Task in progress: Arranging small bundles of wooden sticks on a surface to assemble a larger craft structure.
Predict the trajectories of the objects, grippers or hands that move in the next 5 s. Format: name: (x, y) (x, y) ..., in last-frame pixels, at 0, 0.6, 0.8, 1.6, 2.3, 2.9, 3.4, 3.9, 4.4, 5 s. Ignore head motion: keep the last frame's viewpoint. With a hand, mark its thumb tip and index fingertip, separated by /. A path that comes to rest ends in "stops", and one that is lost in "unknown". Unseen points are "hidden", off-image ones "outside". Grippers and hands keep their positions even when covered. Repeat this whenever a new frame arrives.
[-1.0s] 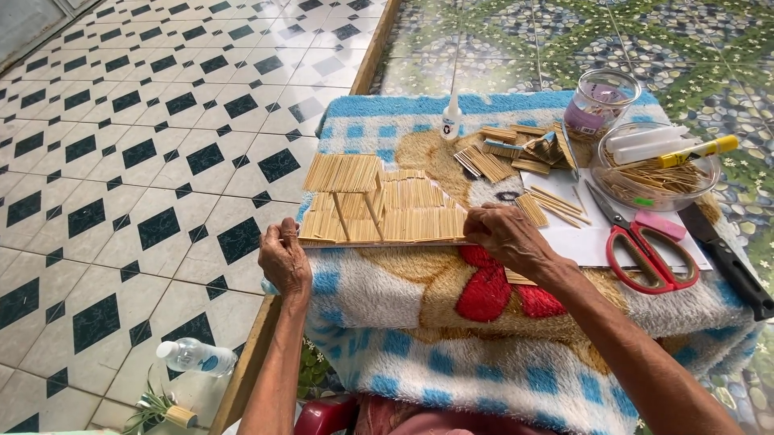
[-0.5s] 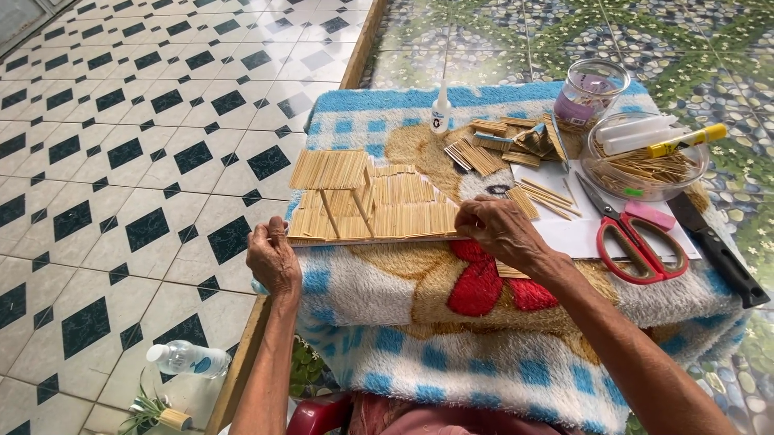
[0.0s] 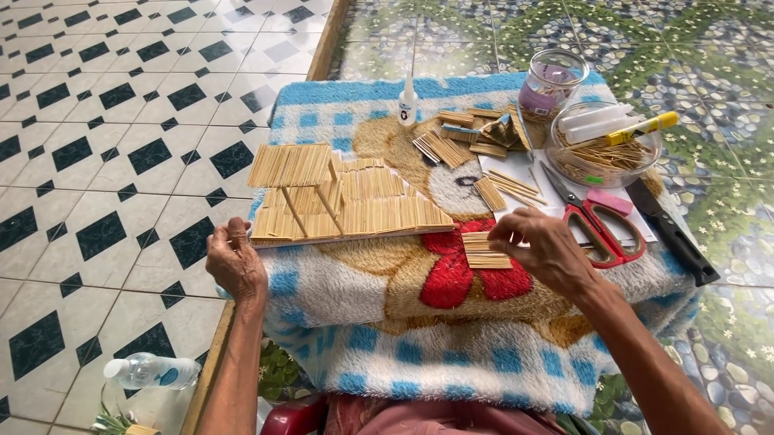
square wooden stick panel with printed backing: (486, 250) (495, 241) (500, 241) (462, 364) (482, 382) (493, 385) (497, 383) (492, 380) (490, 381) (494, 372)
left hand: (234, 216)/(247, 228) (212, 232)/(223, 232) (275, 257)/(263, 244) (462, 356)/(462, 326) (495, 379)/(489, 357) (478, 376)/(479, 365) (464, 374)/(480, 371) (472, 374)/(471, 376) (476, 381)/(469, 378) (493, 391)/(490, 382)
right hand: (491, 246)/(496, 244) (498, 256)/(503, 257) (517, 249)/(517, 244) (501, 371)/(477, 336) (507, 370)/(500, 359) (514, 387)/(494, 377) (514, 384)/(503, 385) (507, 383)/(494, 384) (499, 381)/(504, 387) (505, 371)/(502, 378)

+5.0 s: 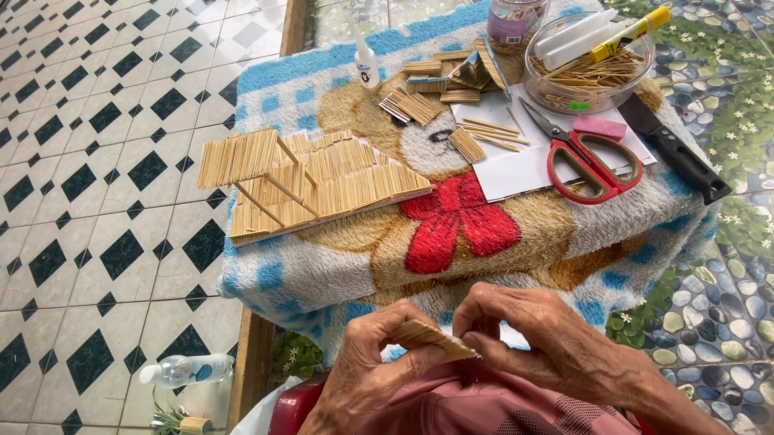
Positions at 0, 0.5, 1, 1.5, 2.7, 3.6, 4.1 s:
square wooden stick panel with printed backing: (435, 340) (433, 336) (424, 315) (419, 299) (416, 314) (427, 331) (417, 328)
left hand: (453, 355)/(452, 346) (447, 356)/(436, 346) (439, 342)/(440, 323) (420, 318)/(412, 305) (422, 331)/(436, 320) (438, 343)/(442, 329) (419, 328)/(419, 319)
right hand: (464, 333)/(462, 340) (471, 324)/(469, 335) (464, 305)/(458, 316) (460, 293)/(454, 305) (452, 325)/(449, 336) (461, 332)/(469, 342) (453, 330)/(456, 344)

